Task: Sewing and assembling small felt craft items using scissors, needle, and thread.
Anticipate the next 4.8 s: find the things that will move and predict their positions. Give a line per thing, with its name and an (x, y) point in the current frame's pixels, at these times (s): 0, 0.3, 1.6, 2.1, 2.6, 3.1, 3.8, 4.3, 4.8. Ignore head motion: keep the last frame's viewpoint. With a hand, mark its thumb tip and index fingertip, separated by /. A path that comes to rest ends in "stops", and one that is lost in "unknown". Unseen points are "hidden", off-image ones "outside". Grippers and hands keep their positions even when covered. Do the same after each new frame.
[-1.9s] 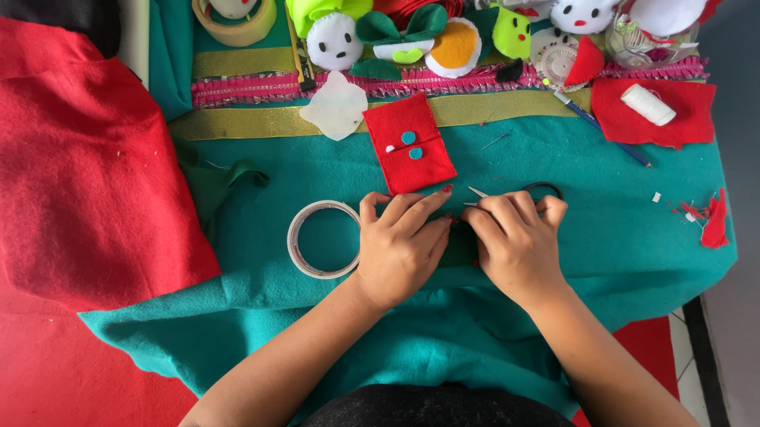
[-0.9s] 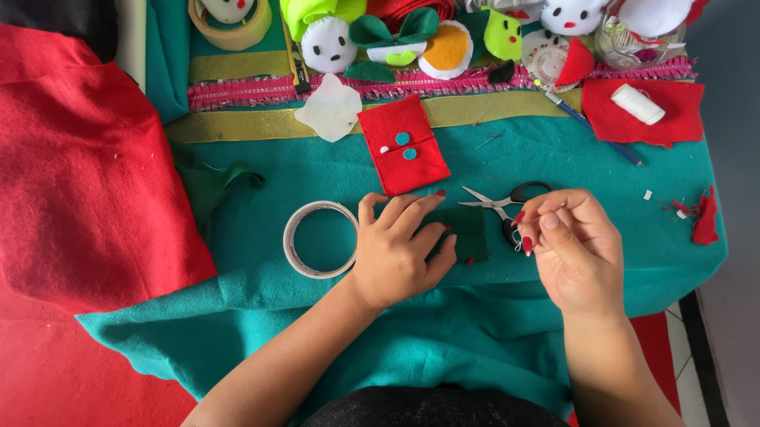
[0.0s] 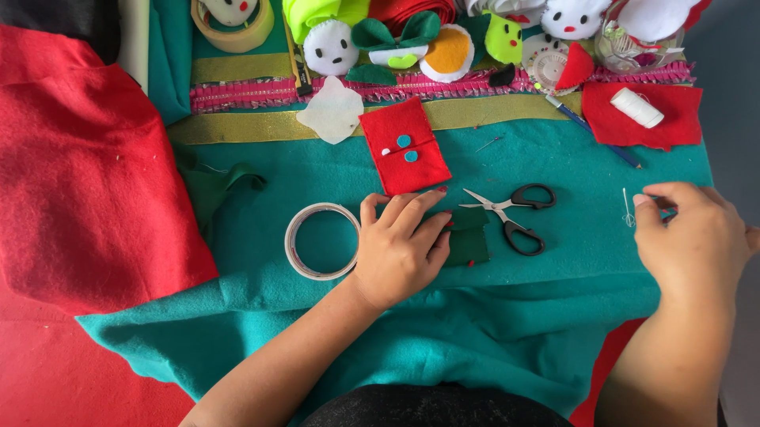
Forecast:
black-handled scissors: (511, 213) (511, 213) (511, 213) (511, 213) (511, 213) (511, 213) (511, 213) (511, 213) (531, 213)
right hand: (649, 197)/(648, 193) (688, 160)/(668, 188) (341, 413)/(319, 426) (367, 360)/(325, 321) (718, 155)/(729, 150) (647, 129)/(650, 116) (601, 140)/(600, 135) (541, 227)/(541, 196) (548, 238)/(555, 205)

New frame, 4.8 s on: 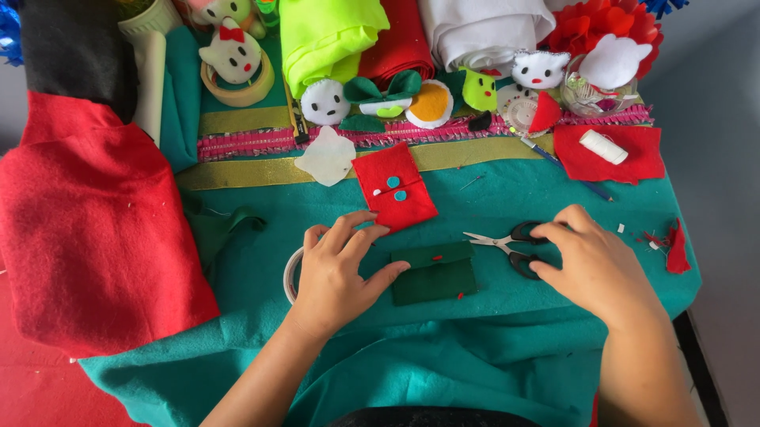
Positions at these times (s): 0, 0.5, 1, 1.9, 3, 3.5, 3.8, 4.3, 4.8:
black-handled scissors: (513, 246) (568, 233) (577, 219) (523, 268) (541, 344) (532, 354) (537, 361) stops
white tape roll: (321, 278) (321, 278) (321, 278) (398, 300) (427, 364) (429, 363) (439, 369) (449, 380) (451, 385)
left hand: (404, 264)/(386, 228) (405, 271)/(382, 227) (361, 254)/(358, 240) (402, 328)/(428, 289) (427, 416)/(445, 315) (428, 418)/(446, 317) (435, 424)/(457, 323) outside/(467, 333) outside/(472, 341)
right hand: (535, 267)/(539, 236) (577, 262)/(580, 244) (575, 236)/(592, 218) (483, 301)/(496, 259) (551, 375)/(534, 356) (551, 391)/(531, 372) (544, 402)/(528, 378) (560, 405)/(533, 373) (554, 410)/(549, 373)

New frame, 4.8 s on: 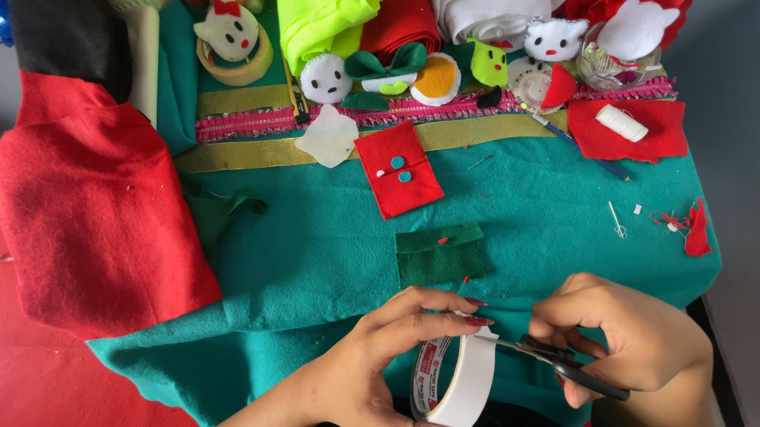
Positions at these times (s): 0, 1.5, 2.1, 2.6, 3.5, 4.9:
black-handled scissors: (549, 357) (515, 255) (490, 287) (499, 325) (544, 274) (496, 329)
white tape roll: (452, 377) (318, 256) stops
small strip of white tape: hidden (463, 263) (434, 273) (441, 268) (470, 296) (471, 280)
left hand: outside/(476, 330) (391, 288)/(375, 241) (429, 279)/(435, 282) (425, 284)/(442, 270) (462, 305)/(473, 297) (459, 288)/(460, 295)
right hand: (562, 402)/(557, 362) (533, 256)/(537, 242) (500, 302)/(504, 276) (491, 364)/(485, 325) (485, 292)/(511, 268) (520, 372)/(481, 351)

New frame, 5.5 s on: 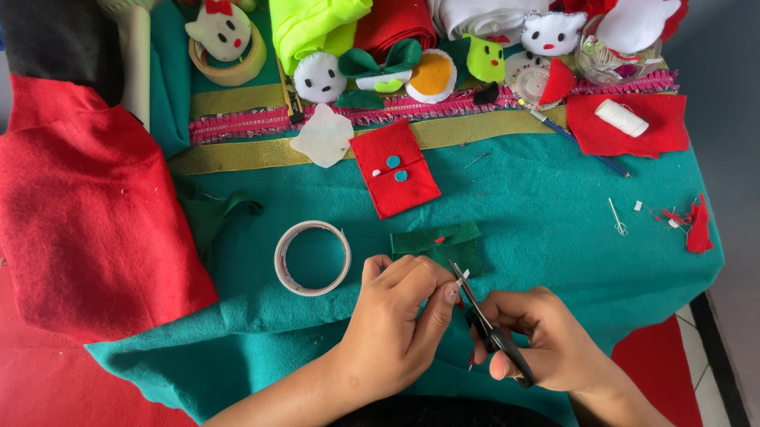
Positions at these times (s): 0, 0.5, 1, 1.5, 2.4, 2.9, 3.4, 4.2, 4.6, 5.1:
black-handled scissors: (489, 329) (535, 255) (550, 230) (543, 221) stops
small strip of white tape: (458, 280) (454, 275) (448, 279) (458, 289) (460, 228) (431, 233) (457, 232) (468, 231) (466, 211) (493, 205)
tiny white tape offcut: (467, 274) (523, 204) (531, 199) (535, 188) stops
tiny red felt piece: (439, 240) (439, 240) (439, 240) (439, 240) (439, 240) hidden hidden hidden (448, 252) (469, 261)
left hand: (453, 288)/(455, 297) (446, 282)/(454, 293) (425, 289)/(448, 294) (431, 293)/(451, 296) (430, 250)/(431, 241) (427, 255)/(423, 239) (431, 247)/(427, 240) (434, 243)/(433, 247) (440, 251)/(440, 254) (442, 254)/(449, 262)
right hand: (498, 368)/(484, 346) (519, 285)/(544, 264) (545, 260)/(581, 259) (478, 293)/(472, 278) (462, 240)/(460, 229) (444, 238)/(437, 234) (462, 232)/(468, 219) (475, 232)/(472, 226) (452, 253)/(465, 216) (477, 262)/(494, 211)

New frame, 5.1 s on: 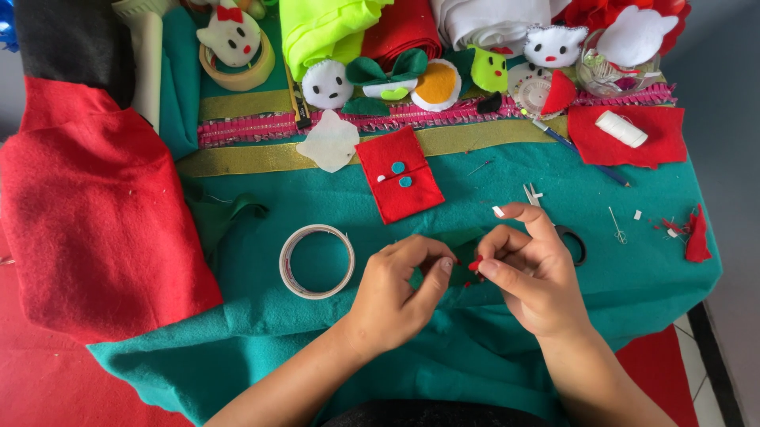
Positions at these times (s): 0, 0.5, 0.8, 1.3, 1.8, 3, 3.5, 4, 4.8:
small strip of white tape: (498, 211) (503, 228) (499, 230) (486, 293) (481, 287) hidden hidden hidden hidden
tiny red felt piece: (475, 266) (478, 288) (475, 286) (477, 287) (478, 287) hidden (473, 290) (472, 295) (468, 284)
left hand: (448, 258)/(454, 266) (468, 291)/(472, 297) (465, 288)/(467, 300) (468, 291)/(470, 293) (472, 290)/(471, 293) (472, 308)/(474, 308) (469, 296)/(468, 300) (476, 302)/(471, 296) (467, 295)/(464, 294)
right hand: (481, 267)/(498, 217) (488, 289)/(504, 230) (490, 288)/(500, 235) (498, 291)/(493, 288) (492, 287)/(491, 283) (484, 303)/(485, 283) (494, 288)/(487, 277) (488, 296)/(486, 288) (539, 201)/(548, 194)

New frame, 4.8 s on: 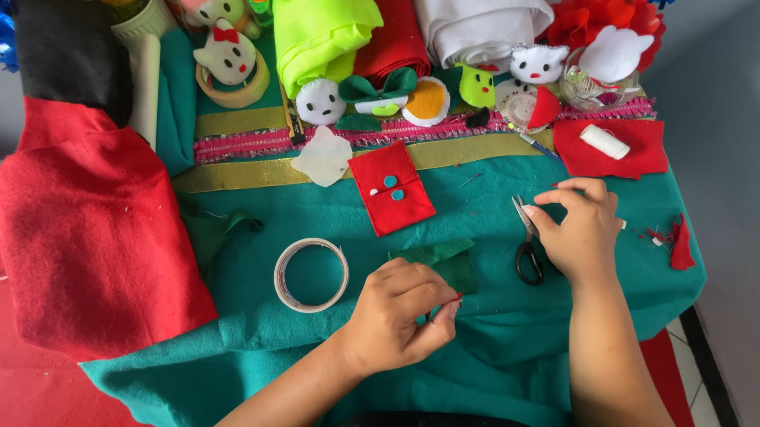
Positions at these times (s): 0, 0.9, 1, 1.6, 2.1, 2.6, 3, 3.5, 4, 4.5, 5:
black-handled scissors: (533, 242) (533, 242) (533, 242) (533, 242) (533, 242) (533, 242) (533, 242) (533, 242) (538, 247) (565, 243) (516, 324)
tiny red felt piece: (458, 297) (410, 300) hidden hidden hidden hidden hidden hidden (371, 278) (415, 302) (461, 311)
left hand: (458, 308)/(455, 307) (409, 298)/(401, 302) (391, 291)/(383, 294) (329, 272)/(334, 280) (329, 272)/(333, 280) (329, 273)/(334, 281) (329, 274)/(333, 282) (329, 273)/(334, 280) (362, 282)/(373, 279) (411, 308)/(428, 301) (456, 317)/(468, 312)
right hand: (528, 213)/(537, 206) (535, 211)/(537, 210) (527, 221)/(526, 223) (697, 208)/(698, 203) (532, 213)/(531, 203) (558, 203)/(559, 199) (675, 218)/(671, 215) (654, 220)/(671, 224) (529, 265)/(556, 252) (564, 259)/(570, 246) (493, 346)/(522, 293)

